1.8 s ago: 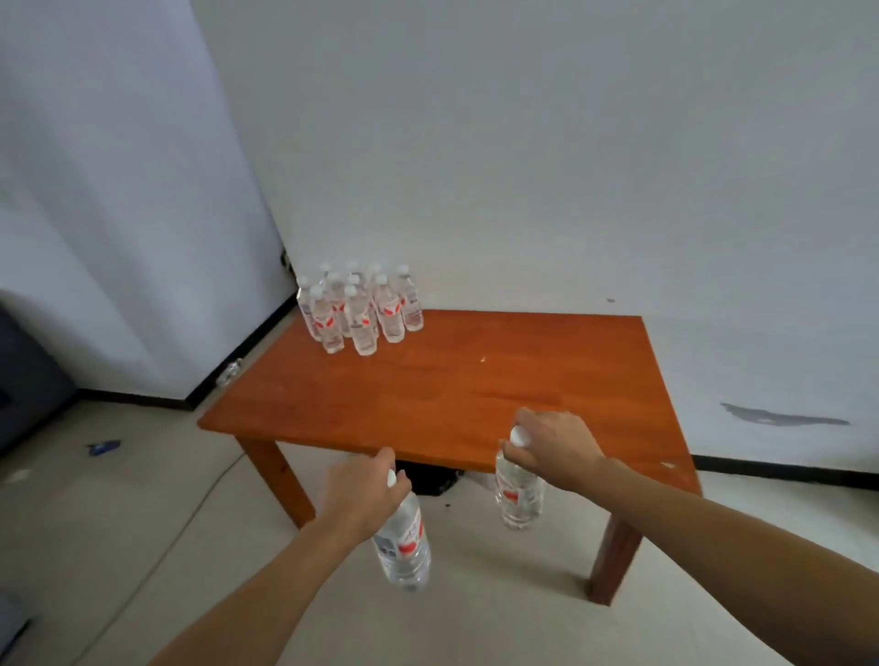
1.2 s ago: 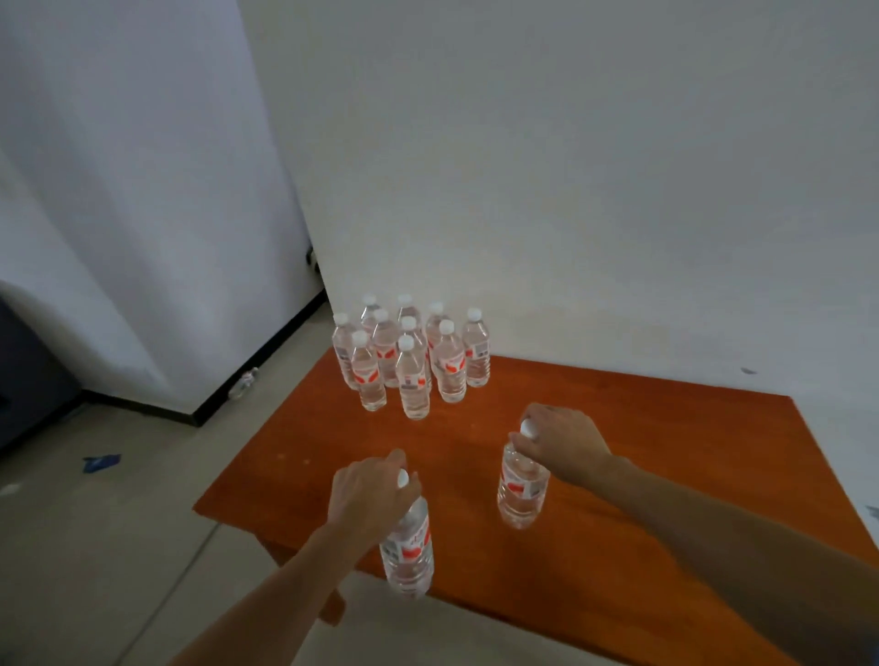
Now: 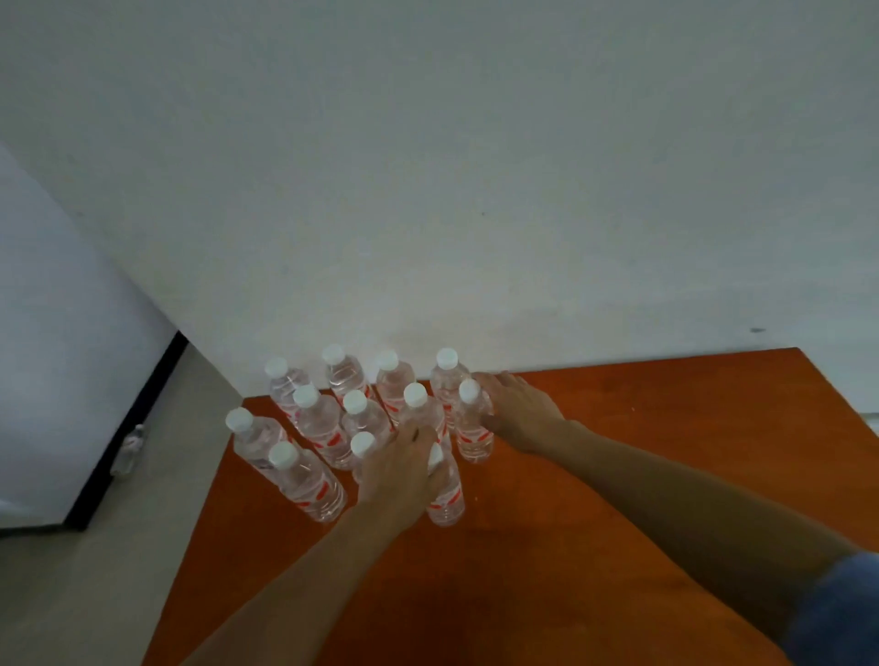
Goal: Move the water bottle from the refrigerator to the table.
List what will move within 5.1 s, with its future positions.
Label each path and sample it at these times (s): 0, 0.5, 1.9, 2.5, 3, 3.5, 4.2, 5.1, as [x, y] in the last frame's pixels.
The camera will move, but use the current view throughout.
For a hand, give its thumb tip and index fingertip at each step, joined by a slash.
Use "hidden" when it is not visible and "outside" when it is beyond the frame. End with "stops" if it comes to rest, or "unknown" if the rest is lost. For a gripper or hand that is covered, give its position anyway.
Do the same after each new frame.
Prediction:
clear water bottle with red label: [444, 489] [430, 471] stops
left hand: [451, 450]/[439, 424] [628, 579]/[612, 555] unknown
right hand: [477, 412]/[474, 371] [720, 600]/[726, 554] unknown

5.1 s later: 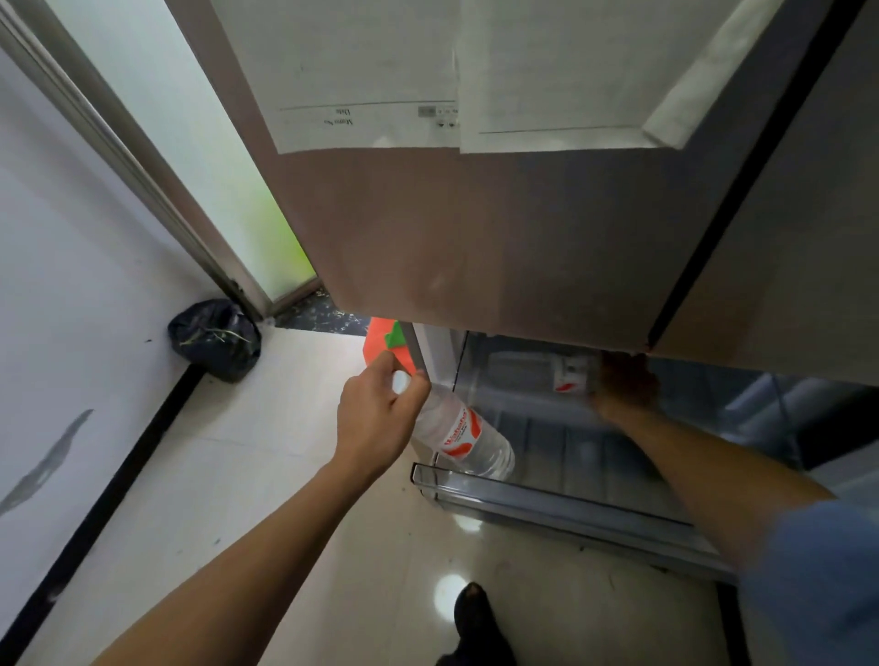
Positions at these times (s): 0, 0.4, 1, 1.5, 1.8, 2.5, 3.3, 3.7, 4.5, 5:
clear water bottle with red label: [460, 433] [479, 445] [445, 489] outside outside hidden hidden hidden hidden hidden
clear water bottle with red label: [549, 373] [556, 384] [597, 439] outside outside outside outside outside outside outside
left hand: [421, 363]/[410, 376] [461, 376]/[443, 377] [375, 412]/[353, 413] outside outside unknown
right hand: [595, 385]/[609, 361] [594, 421]/[607, 421] [606, 396]/[633, 378] outside/[83, 639] outside outside unknown

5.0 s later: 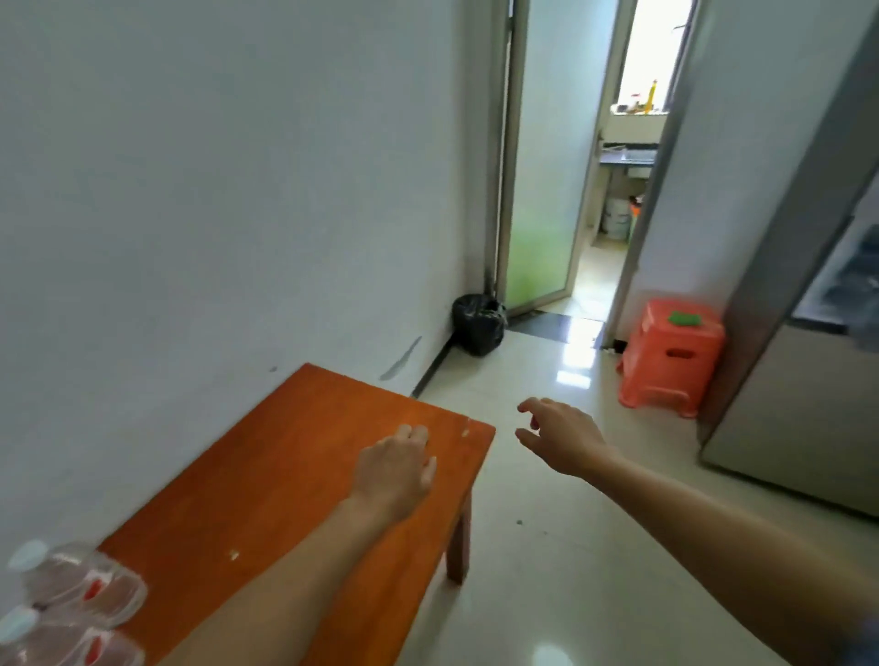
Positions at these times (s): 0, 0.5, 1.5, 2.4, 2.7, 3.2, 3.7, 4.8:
left hand: [440, 448]/[431, 439] [800, 433]/[780, 423] outside outside outside outside outside outside
right hand: [515, 426]/[518, 403] outside outside outside outside outside outside outside

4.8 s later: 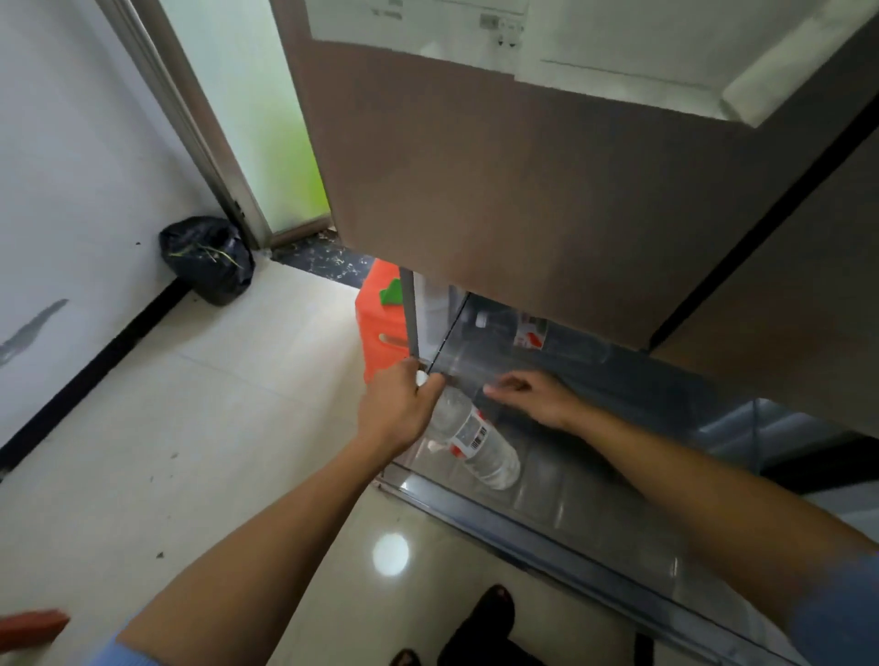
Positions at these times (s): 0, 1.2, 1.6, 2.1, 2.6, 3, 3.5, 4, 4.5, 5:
clear water bottle with red label: [470, 437] [442, 459] [352, 393] outside outside outside hidden hidden outside outside
clear water bottle with red label: [538, 335] [576, 431] [552, 396] [109, 424] outside outside outside outside outside outside
left hand: [440, 369]/[430, 389] [448, 401]/[430, 394] [308, 300]/[277, 314] outside outside unknown
right hand: [483, 396]/[495, 382] [563, 444]/[580, 432] [537, 336]/[575, 336] [18, 368]/[62, 341] outside outside outside outside outside outside

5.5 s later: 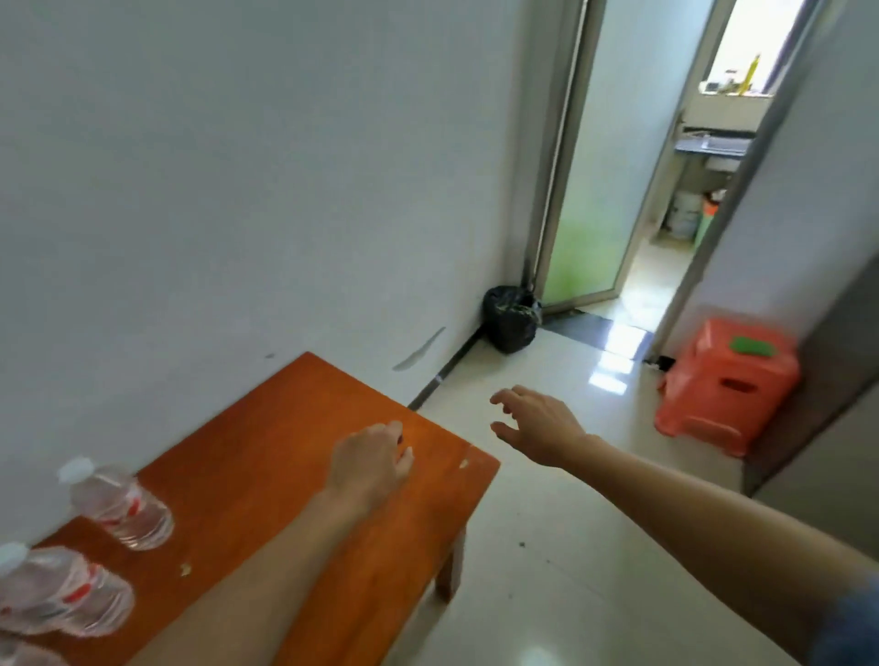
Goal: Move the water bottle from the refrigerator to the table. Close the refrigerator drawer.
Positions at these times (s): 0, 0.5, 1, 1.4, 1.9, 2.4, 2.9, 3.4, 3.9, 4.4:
left hand: [416, 439]/[404, 440] [754, 431]/[735, 422] outside outside outside outside outside outside outside outside
right hand: [488, 422]/[488, 397] [877, 471]/outside outside outside outside outside outside outside outside outside

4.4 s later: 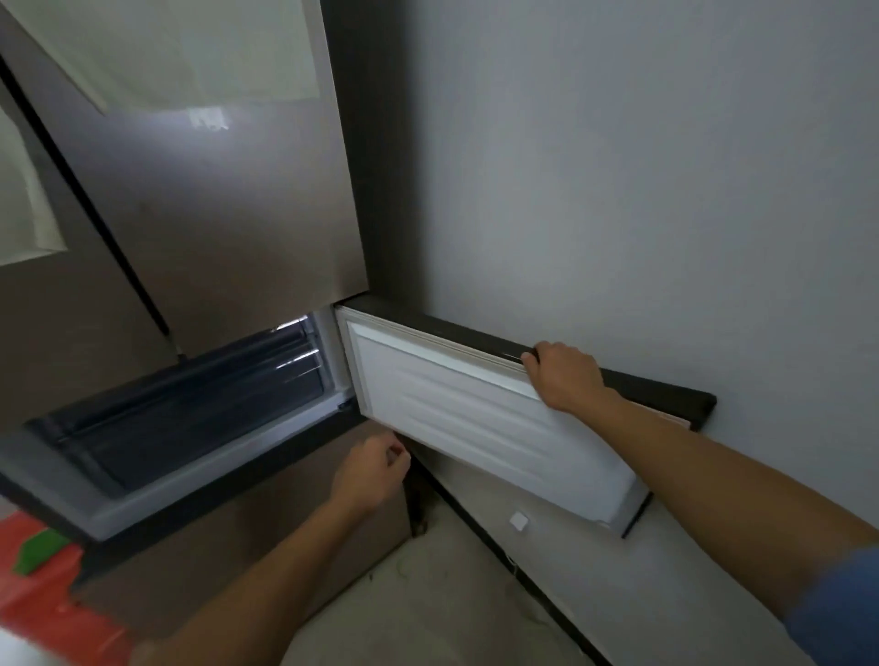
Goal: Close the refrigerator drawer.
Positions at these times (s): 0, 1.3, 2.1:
refrigerator compartment door with white lining: [508, 412] [114, 484] [169, 415]
left hand: [406, 454]/[407, 460] outside outside
right hand: [526, 350]/[541, 361] [164, 496]/[181, 466] [128, 438]/[144, 427]

